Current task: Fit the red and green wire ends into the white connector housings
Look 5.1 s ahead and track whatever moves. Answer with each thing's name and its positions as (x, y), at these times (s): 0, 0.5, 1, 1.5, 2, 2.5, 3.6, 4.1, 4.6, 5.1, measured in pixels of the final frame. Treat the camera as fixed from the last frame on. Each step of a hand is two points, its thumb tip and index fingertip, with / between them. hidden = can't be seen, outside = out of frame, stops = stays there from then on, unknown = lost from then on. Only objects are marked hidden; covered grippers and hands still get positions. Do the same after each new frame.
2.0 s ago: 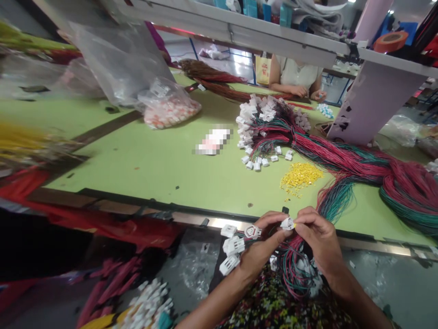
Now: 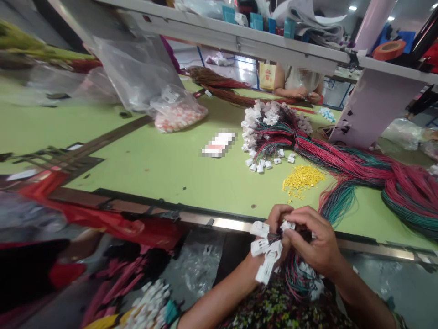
red and green wire bundle with white connectors: (296, 259) (295, 253) (295, 248) (295, 250) (296, 251) (296, 252) (297, 252) (296, 260) (299, 254) (298, 251)
right hand: (288, 230)/(283, 222) (297, 230)/(291, 232) (302, 198)/(300, 202) (295, 212)/(292, 214) (300, 214)/(295, 215) (301, 224)/(295, 223) (318, 250)/(316, 253) (287, 231)/(280, 222) (303, 226)/(297, 225) (302, 200)/(300, 203)

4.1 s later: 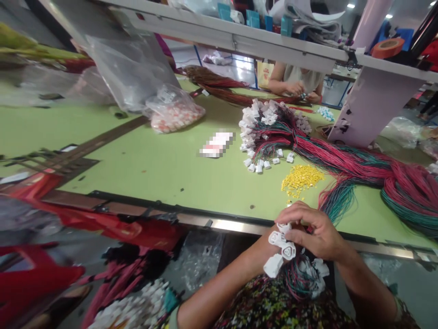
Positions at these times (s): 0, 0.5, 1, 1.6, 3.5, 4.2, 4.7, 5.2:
red and green wire bundle with white connectors: (296, 260) (298, 255) (297, 252) (297, 254) (296, 254) (296, 255) (297, 263) (295, 257)
left hand: (303, 237)/(301, 231) (297, 237)/(296, 228) (293, 228)/(292, 219) (291, 229)/(295, 219) (282, 211)/(290, 214) (288, 234)/(292, 229) (284, 227)/(289, 224) (286, 216)/(290, 219)
right hand: (286, 232)/(279, 223) (303, 226)/(297, 225) (302, 200)/(300, 203) (304, 226)/(294, 226) (316, 277)/(318, 277) (296, 216)/(294, 223) (281, 239)/(273, 243) (292, 230)/(280, 239)

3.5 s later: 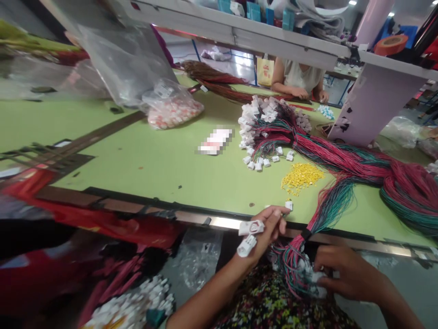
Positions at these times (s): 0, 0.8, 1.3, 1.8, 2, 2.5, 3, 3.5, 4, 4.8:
red and green wire bundle with white connectors: (296, 251) (296, 252) (296, 260) (294, 255) (295, 256) (297, 252) (295, 249) (295, 250) (296, 252) (295, 258)
left hand: (281, 208)/(289, 212) (288, 231)/(291, 227) (283, 225)/(289, 222) (285, 214)/(289, 217) (293, 222)/(291, 228) (287, 229)/(288, 221) (281, 218)/(280, 216) (281, 221)/(282, 215) (284, 229)/(288, 220) (282, 214)/(284, 209)
right hand: (315, 274)/(316, 274) (295, 214)/(293, 220) (280, 237)/(272, 240) (291, 227)/(279, 237) (286, 229)/(281, 210) (286, 225)/(286, 224) (288, 201)/(285, 204) (289, 212)/(286, 215) (294, 222)/(286, 224) (286, 246)/(282, 245)

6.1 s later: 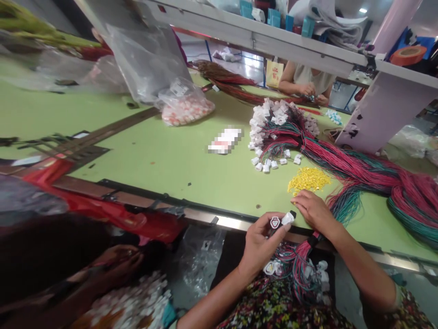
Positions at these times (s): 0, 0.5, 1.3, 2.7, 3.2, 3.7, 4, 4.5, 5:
left hand: (287, 225)/(285, 220) (290, 221)/(286, 218) (293, 232)/(295, 224) (290, 231)/(296, 215) (300, 231)/(301, 226) (298, 225)/(296, 213) (298, 227)/(300, 218) (298, 226)/(302, 224) (298, 228)/(303, 224)
right hand: (296, 203)/(290, 205) (297, 217)/(296, 217) (304, 228)/(299, 229) (295, 233)/(299, 224) (307, 209)/(305, 209) (300, 205)/(301, 208) (300, 216)/(302, 220) (304, 223)/(299, 224) (307, 221)/(302, 222)

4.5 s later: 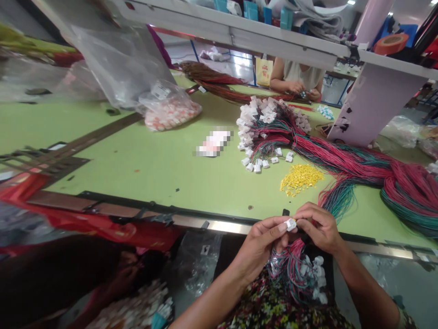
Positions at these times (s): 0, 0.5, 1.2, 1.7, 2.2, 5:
left hand: (290, 225)/(294, 223) (290, 226)/(295, 222) (293, 235)/(289, 224) (295, 239)/(293, 229) (242, 231)/(250, 216) (280, 223)/(284, 222)
right hand: (296, 221)/(291, 222) (299, 219)/(295, 220) (300, 229)/(293, 231) (296, 230)/(297, 226) (306, 243)/(294, 238) (300, 133)/(303, 132)

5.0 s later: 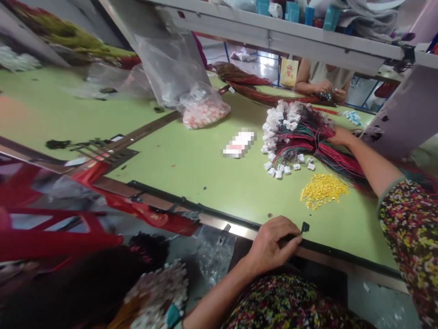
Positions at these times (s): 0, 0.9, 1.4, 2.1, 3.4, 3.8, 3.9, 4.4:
red and green wire bundle with white connectors: (335, 139) (352, 151) (330, 223) (295, 218) (292, 217) (314, 215) (315, 215) (318, 219)
left hand: (301, 238)/(306, 238) (309, 105)/(331, 110) unknown
right hand: (324, 140)/(327, 138) (351, 152)/(350, 148) (331, 243)/(329, 230) (290, 229)/(285, 216) (278, 224)/(276, 214) (332, 214)/(327, 196) (324, 218)/(322, 199) (329, 215)/(321, 198)

